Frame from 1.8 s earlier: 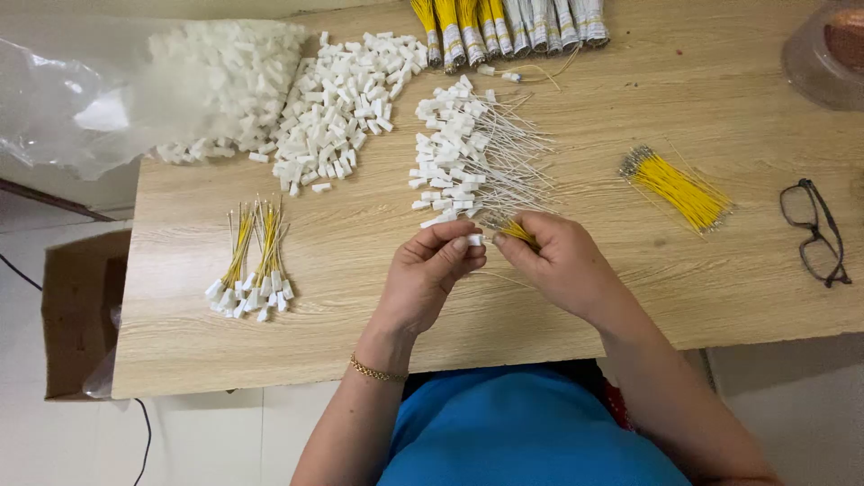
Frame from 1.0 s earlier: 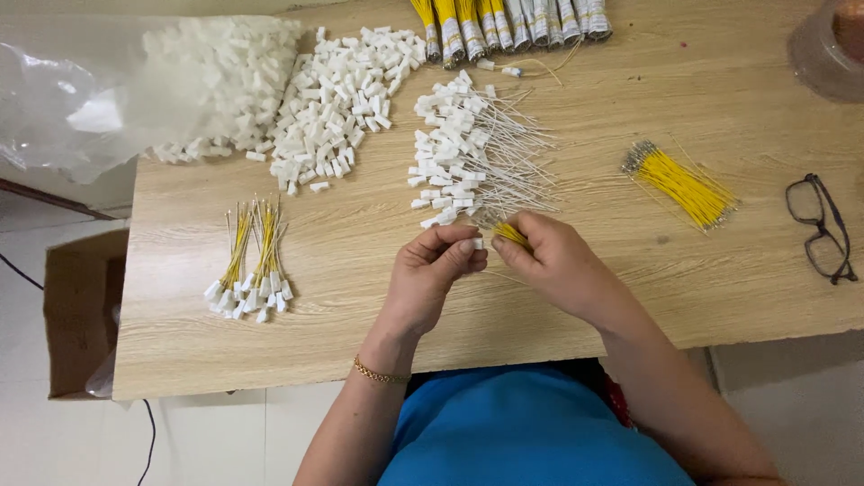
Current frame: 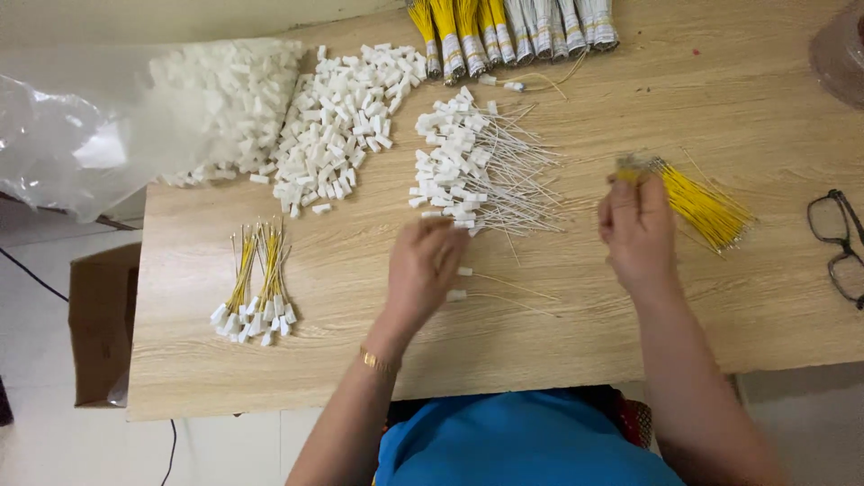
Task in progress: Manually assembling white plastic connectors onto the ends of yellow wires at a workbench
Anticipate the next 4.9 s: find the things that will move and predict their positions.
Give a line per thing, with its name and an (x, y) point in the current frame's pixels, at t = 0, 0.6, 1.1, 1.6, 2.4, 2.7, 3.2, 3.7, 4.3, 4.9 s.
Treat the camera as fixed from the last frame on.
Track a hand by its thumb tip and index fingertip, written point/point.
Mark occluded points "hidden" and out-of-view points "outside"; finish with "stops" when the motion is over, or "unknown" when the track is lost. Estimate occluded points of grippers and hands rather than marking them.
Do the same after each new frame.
small bunch of yellow wires: (629, 174) (570, 204) (554, 220) (521, 254) (522, 258) (513, 258) (505, 261) (536, 231) (614, 193) (541, 218)
white connector with wire: hidden hidden hidden hidden (477, 256) (478, 257) (480, 261) (466, 268) (449, 276) (449, 276)
left hand: (462, 240)/(466, 231) (461, 175)/(462, 166) (452, 194)/(449, 181) (478, 258)/(479, 249) (462, 253)/(469, 248) (463, 254)/(469, 248) (469, 255)/(471, 252) (478, 268)/(475, 257) (435, 186)/(432, 166) (441, 206)/(439, 190)
right hand: (625, 179)/(610, 185) (546, 213)/(555, 222) (524, 234)/(532, 232) (501, 266)/(510, 260) (496, 268)/(507, 263) (495, 263)/(497, 262) (496, 267)/(495, 261) (518, 244)/(512, 248) (591, 188)/(588, 193) (511, 227)/(514, 230)

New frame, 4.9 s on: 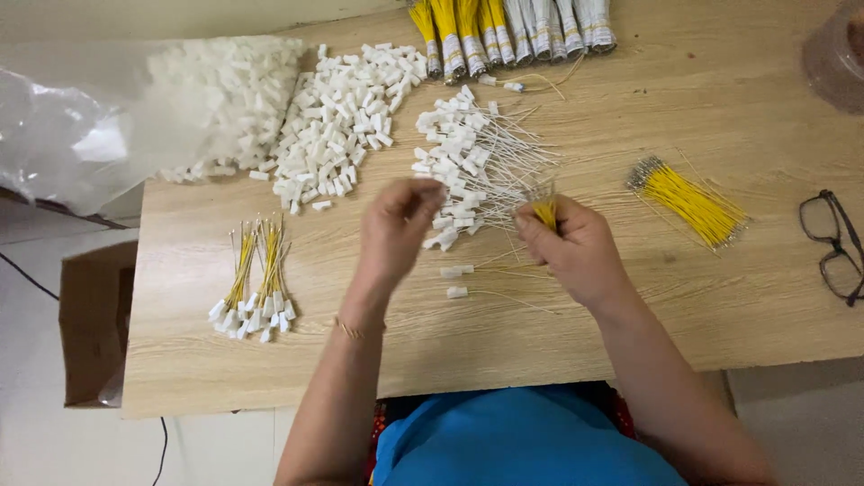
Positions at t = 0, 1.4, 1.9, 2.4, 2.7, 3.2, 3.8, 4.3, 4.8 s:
small bunch of yellow wires: (545, 213) (526, 250) (518, 255) (500, 266) (498, 267) (514, 242) (569, 215) (557, 215) (527, 230)
white connector with wire: hidden (478, 250) (481, 255) (475, 266) (476, 273) (464, 272) hidden hidden hidden
left hand: (446, 201)/(444, 185) (468, 249)/(472, 237) (473, 252)/(475, 239) (471, 262)/(473, 251) (467, 273)/(468, 264) (459, 267)/(461, 257) (481, 209)/(474, 195) (493, 209)/(493, 196) (474, 242)/(479, 235)
right hand: (515, 222)/(519, 225) (500, 254)/(516, 258) (500, 263)/(507, 260) (489, 273)/(496, 262) (488, 279)/(494, 267) (499, 246)/(503, 257) (553, 212)/(552, 227) (538, 215)/(540, 233) (506, 234)/(506, 259)

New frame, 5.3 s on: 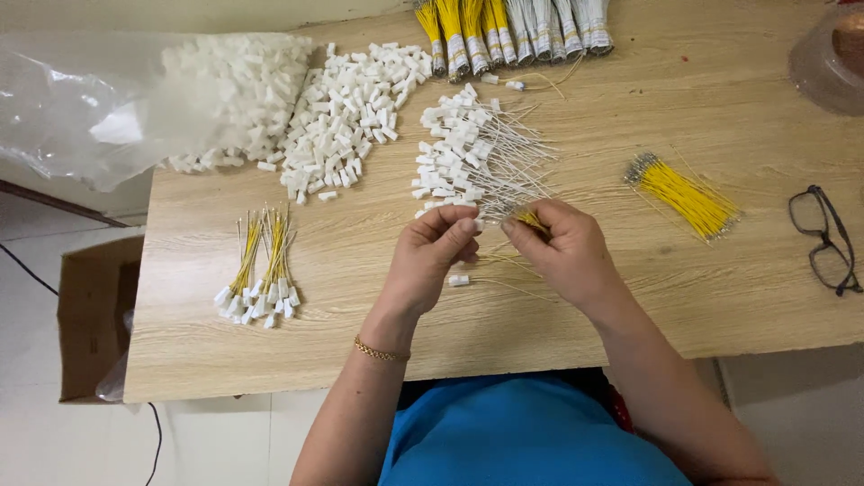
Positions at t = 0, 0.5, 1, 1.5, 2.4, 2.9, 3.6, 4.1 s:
small bunch of yellow wires: (528, 217) (527, 226) (527, 225) (513, 227) (668, 176) (644, 179) (554, 194) (525, 219)
white connector with wire: (477, 224) (484, 231) (484, 232) (481, 236) (471, 251) (466, 257) stops
left hand: (473, 222)/(474, 214) (472, 226)/(480, 220) (473, 228)/(481, 222) (469, 231)/(474, 224) (465, 248)/(463, 240) (456, 233)/(455, 223) (471, 189)/(475, 179) (482, 216)/(482, 214)
right hand: (509, 224)/(516, 228) (500, 229)/(507, 235) (504, 231)/(513, 238) (500, 238)/(501, 240) (671, 150)/(655, 151) (630, 173)/(617, 171) (530, 189)/(531, 199) (502, 222)/(503, 225)

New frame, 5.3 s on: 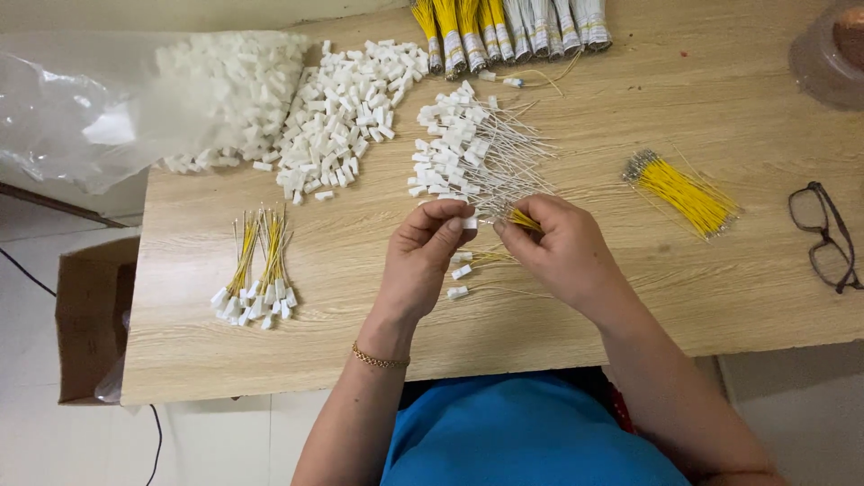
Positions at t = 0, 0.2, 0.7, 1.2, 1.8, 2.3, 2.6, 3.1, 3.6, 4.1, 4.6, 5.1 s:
small bunch of yellow wires: (522, 219) (522, 221) (515, 223) (508, 237) (581, 177) (550, 196) (547, 199) (551, 205) (529, 216) stops
white connector with wire: (468, 223) (469, 226) (474, 234) (479, 244) (470, 243) (470, 243) (470, 243) (470, 243) hidden hidden hidden hidden
left hand: (457, 219)/(461, 204) (460, 224)/(461, 203) (469, 233)/(468, 213) (471, 241)/(471, 227) (457, 219)/(459, 207) (460, 187)/(463, 180) (461, 184)/(464, 175) (469, 185)/(467, 171) (494, 217)/(500, 206) (484, 220)/(491, 213) (475, 225)/(482, 208) (472, 226)/(481, 211)
right hand: (503, 227)/(509, 224) (504, 230)/(507, 231) (505, 234)/(504, 237) (496, 243)/(504, 244) (569, 169)/(559, 188) (535, 199)/(537, 213) (535, 201)/(534, 214) (532, 208)/(535, 215) (508, 221)/(511, 222) (505, 227)/(509, 227) (513, 230)/(525, 235) (516, 229)/(519, 230)

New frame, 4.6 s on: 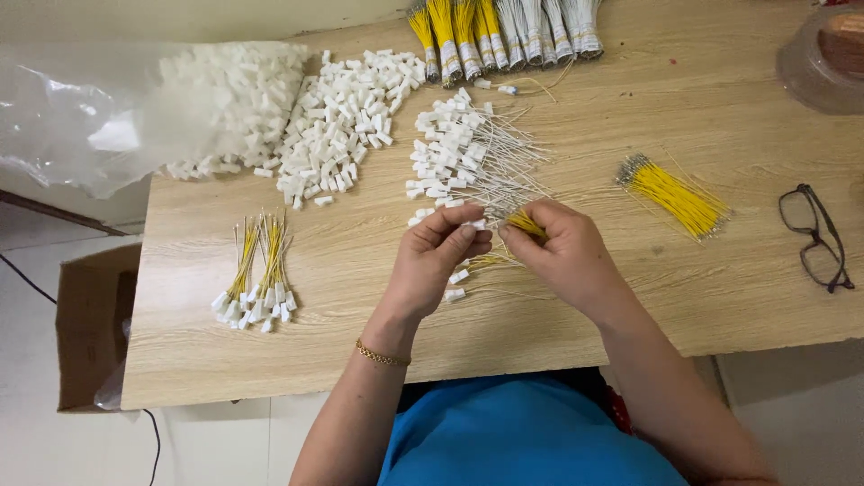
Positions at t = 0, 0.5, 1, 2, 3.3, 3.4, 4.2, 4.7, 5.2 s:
small bunch of yellow wires: (524, 223) (524, 222) (523, 226) (525, 226) (587, 176) (602, 176) (566, 197) (589, 194) (561, 217)
left hand: (470, 229)/(477, 212) (467, 229)/(476, 215) (471, 237)/(476, 219) (469, 237)/(472, 217) (476, 243)/(488, 240) (479, 259)/(487, 254) (375, 308)/(379, 300) (294, 259)/(284, 248) (448, 236)/(442, 224)
right hand: (506, 233)/(519, 238) (509, 232)/(512, 232) (499, 236)/(509, 235) (502, 242)/(506, 240) (571, 179)/(558, 187) (589, 178)/(575, 183) (552, 199)/(542, 203) (582, 196)/(573, 207) (537, 225)/(538, 225)

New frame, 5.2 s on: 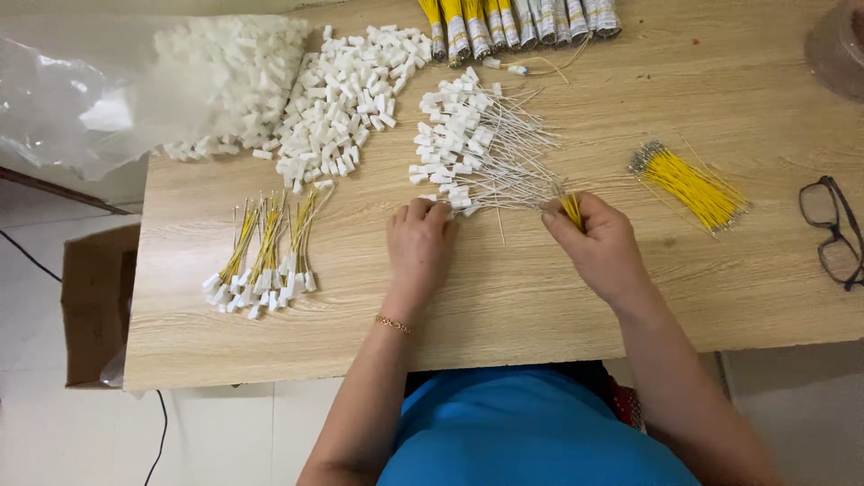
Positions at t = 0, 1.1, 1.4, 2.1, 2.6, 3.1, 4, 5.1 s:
small bunch of yellow wires: (571, 208) (515, 235) (520, 235) (514, 239) (510, 242) (504, 248) (487, 252) (530, 223)
white connector with wire: hidden hidden hidden (464, 248) (462, 248) (465, 254) (465, 260) (458, 268)
left hand: (453, 224)/(447, 211) (472, 242)/(477, 238) (470, 242)/(477, 235) (460, 247)/(470, 227) (448, 232)/(466, 238) (453, 234)/(468, 244) (454, 243)/(465, 260) (462, 222)/(460, 209)
right hand: (545, 216)/(547, 215) (490, 246)/(496, 244) (499, 244)/(498, 239) (492, 256)/(502, 252) (489, 249)/(499, 247) (487, 259)/(495, 259) (482, 261)/(484, 260) (500, 232)/(510, 236)

